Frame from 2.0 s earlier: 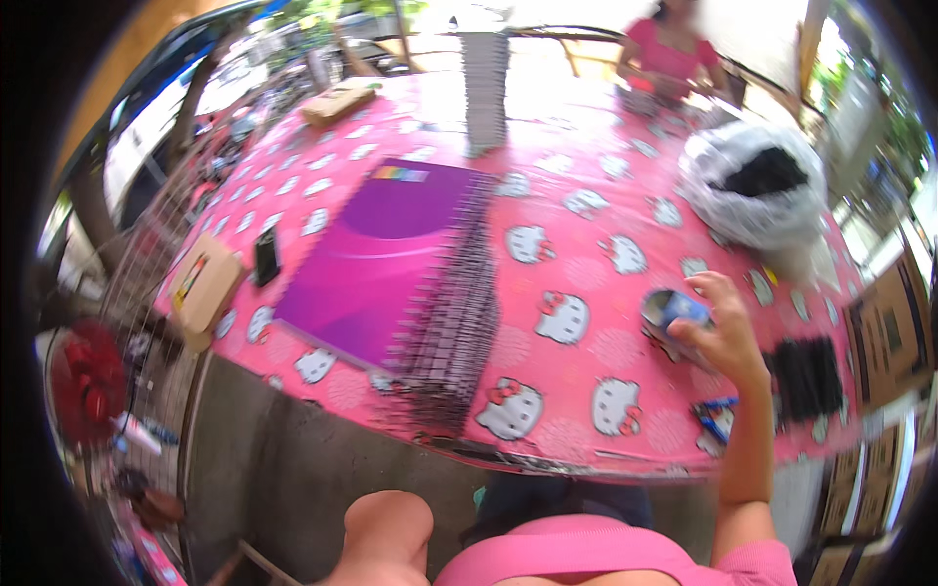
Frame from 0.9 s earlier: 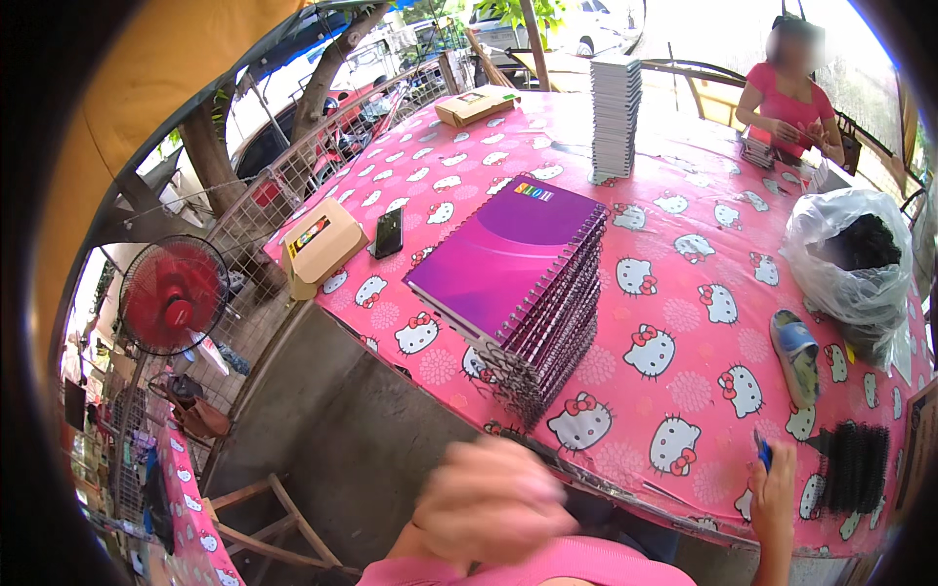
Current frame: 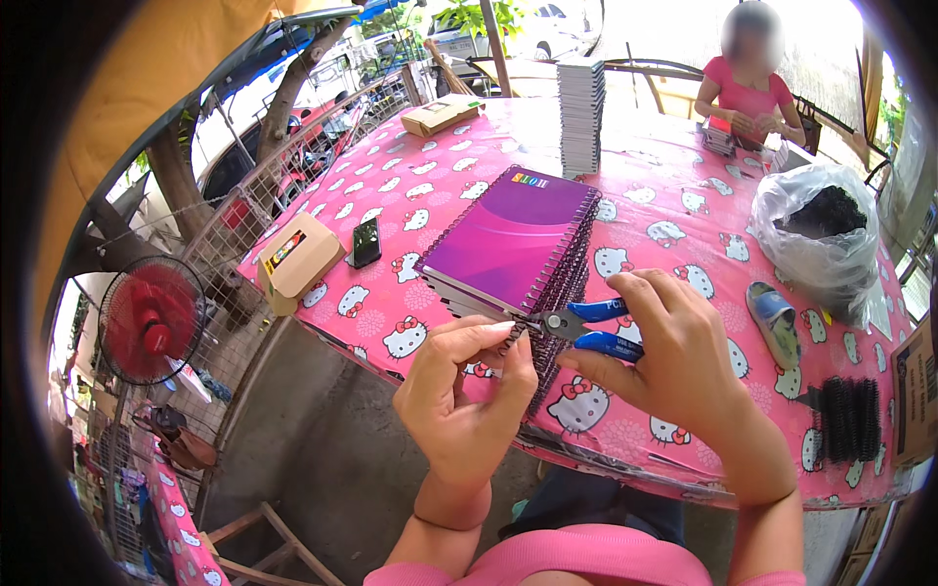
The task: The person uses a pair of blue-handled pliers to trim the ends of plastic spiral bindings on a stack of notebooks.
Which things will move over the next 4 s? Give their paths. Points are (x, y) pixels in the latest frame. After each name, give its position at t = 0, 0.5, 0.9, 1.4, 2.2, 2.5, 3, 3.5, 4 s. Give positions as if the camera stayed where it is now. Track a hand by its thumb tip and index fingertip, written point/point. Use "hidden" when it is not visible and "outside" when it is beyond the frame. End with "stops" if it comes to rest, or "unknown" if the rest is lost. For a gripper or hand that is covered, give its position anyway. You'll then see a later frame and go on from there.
blue-handled pliers: (583, 327) (583, 333) (604, 330) (608, 335) (587, 334) (590, 333) (592, 340) (580, 343) (576, 349)
clump of black spiral offcuts: hidden hidden (498, 338) (492, 350) (501, 355) (503, 354) (502, 364) stops
left hand: (521, 339)/(500, 325) (512, 344)/(480, 340) (520, 336)/(475, 329) (521, 339)/(474, 327) (531, 344)/(497, 336) stops
right hand: (569, 354)/(619, 291) (563, 355)/(622, 306) (582, 343)/(642, 315) (584, 349)/(643, 321) (571, 361)/(619, 308) (570, 357)/(623, 306) (574, 357)/(630, 323) (562, 361)/(612, 331) (560, 372)/(609, 344)

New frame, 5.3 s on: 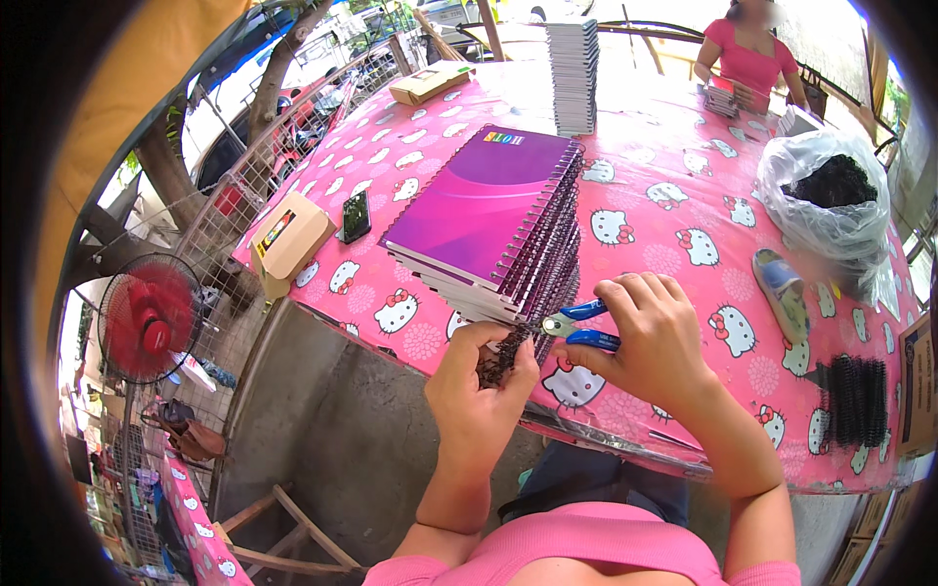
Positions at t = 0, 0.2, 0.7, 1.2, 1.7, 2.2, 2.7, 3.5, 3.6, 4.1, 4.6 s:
blue-handled pliers: (577, 324) (575, 334) (582, 342) (584, 343) (576, 344) (567, 343) (574, 345) (573, 359) (580, 362) (579, 351) (572, 352)
clump of black spiral offcuts: (495, 359) (488, 358) (483, 357) (477, 356) (481, 360) (491, 362) (499, 362) (494, 365) (481, 368) (464, 377) (493, 374)
left hand: (527, 344)/(502, 330) (516, 341)/(489, 332) (513, 344)/(483, 321) (512, 348)/(479, 322) (512, 351)/(482, 329) (519, 354)/(490, 331) (526, 356)/(496, 333) (522, 360)/(493, 339) (505, 359)/(479, 339) (451, 344)/(461, 336) (535, 365)/(507, 349)
right hand: (564, 349)/(607, 301) (563, 366)/(607, 332) (564, 366)/(612, 338) (564, 361)/(612, 334) (558, 353)/(605, 325) (551, 359)/(600, 336) (562, 369)/(604, 333) (559, 380)/(601, 359) (564, 380)/(606, 359) (565, 382)/(599, 325) (561, 375)/(597, 335)

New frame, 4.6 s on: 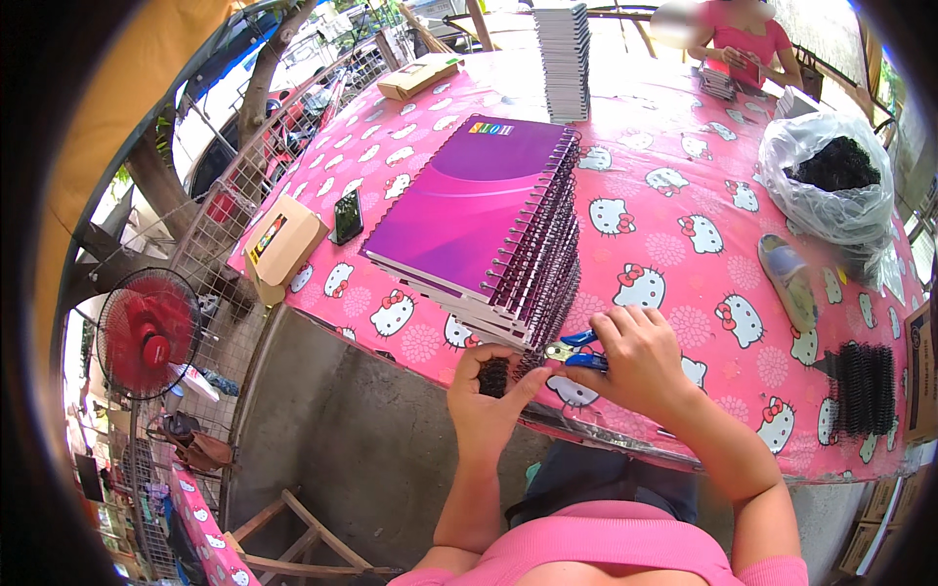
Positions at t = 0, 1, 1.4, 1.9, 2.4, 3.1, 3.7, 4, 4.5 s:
right hand: (565, 374)/(601, 331) (564, 380)/(597, 355) (562, 378)/(598, 351) (561, 380)/(593, 361) (566, 378)/(601, 355) (570, 386)/(606, 367) (576, 379)/(607, 349) (566, 383)/(598, 358) (567, 382)/(601, 357)

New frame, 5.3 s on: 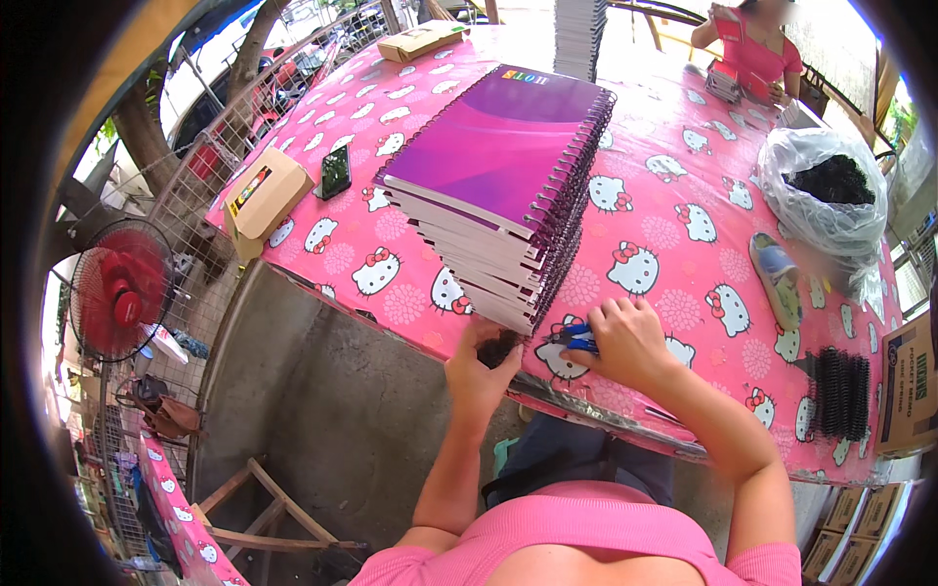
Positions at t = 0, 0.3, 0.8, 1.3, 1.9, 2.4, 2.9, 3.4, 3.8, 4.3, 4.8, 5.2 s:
blue-handled pliers: (576, 337) (568, 335) (564, 341) (704, 319) (704, 275) (615, 276) (588, 299) (582, 297) (587, 308) (585, 313) (598, 301) (593, 287)
clump of black spiral offcuts: (495, 350) (506, 351) (501, 350) (723, 261) hidden hidden hidden hidden hidden hidden hidden hidden
left hand: (524, 347)/(497, 328) (531, 351)/(504, 329) (523, 351)/(500, 332) (746, 274)/(731, 259) (830, 321)/(836, 299) (612, 184)/(605, 170) (606, 223)/(577, 210) (595, 234)/(549, 220) (601, 235)/(554, 225) (601, 228)/(547, 235) (589, 224)/(538, 231) (583, 235)/(537, 235)
right hand: (565, 355)/(596, 325) (563, 355)/(591, 318) (561, 361)/(596, 332) (715, 264)/(674, 282) (715, 286)/(690, 290) (605, 315)/(613, 239) (603, 284)/(578, 297) (566, 341)/(588, 254) (595, 299)/(579, 303) (593, 306)/(580, 300) (596, 314)/(589, 295) (585, 302)/(593, 264)

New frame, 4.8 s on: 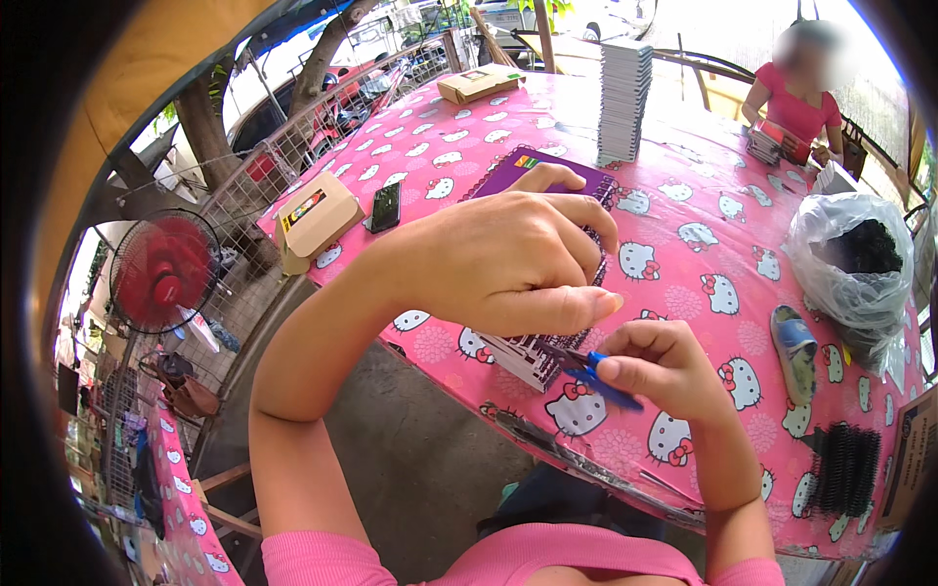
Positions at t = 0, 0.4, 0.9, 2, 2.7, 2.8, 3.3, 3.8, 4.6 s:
left hand: (582, 312)/(542, 310) (577, 320)/(541, 314) (563, 319)/(526, 316) (566, 318)/(564, 307) (510, 323)/(516, 315) (512, 322)/(516, 316) (509, 333)/(520, 326) (507, 345)/(517, 335) (489, 366)/(523, 330)
right hand: (588, 386)/(589, 366) (580, 374)/(595, 340) (569, 380)/(597, 330) (583, 398)/(606, 346) (581, 383)/(607, 331) (577, 380)/(601, 332) (583, 394)/(603, 347) (585, 361)/(590, 382) (583, 385)/(605, 341)

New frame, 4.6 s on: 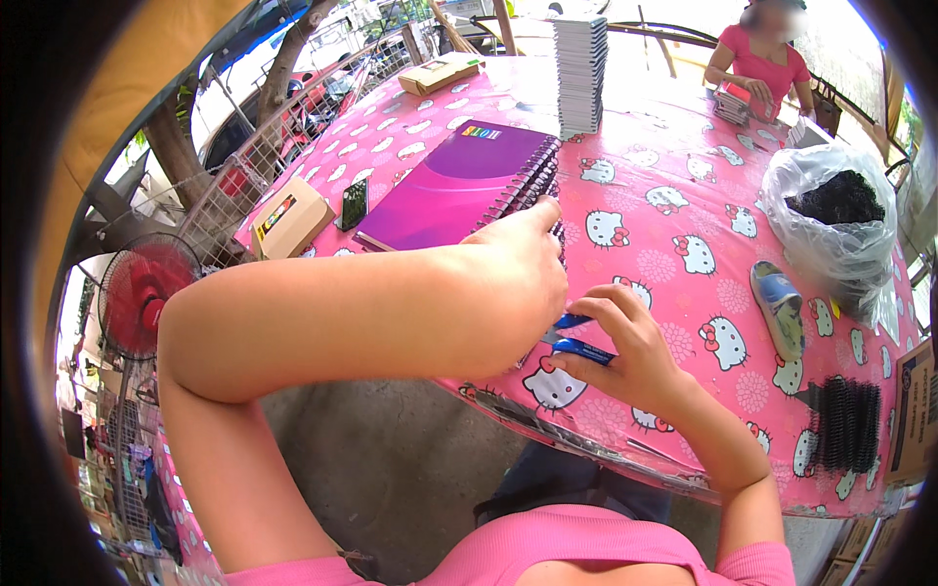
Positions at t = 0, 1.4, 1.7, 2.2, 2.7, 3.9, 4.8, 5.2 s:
blue-handled pliers: (572, 335) (599, 367) (596, 364) (597, 361) (568, 350) (554, 357) (558, 350) (568, 354)
left hand: (454, 342)/(485, 303) outside outside outside outside (402, 318)/(414, 295) (441, 312)/(455, 290) (455, 308)/(449, 293)
right hand: (553, 354)/(571, 307) (619, 355)/(586, 362) (618, 350)/(585, 360) (615, 351)/(585, 358) (564, 375)/(570, 324) (549, 355)/(558, 348) (555, 366)/(562, 330) (556, 369)/(560, 345)

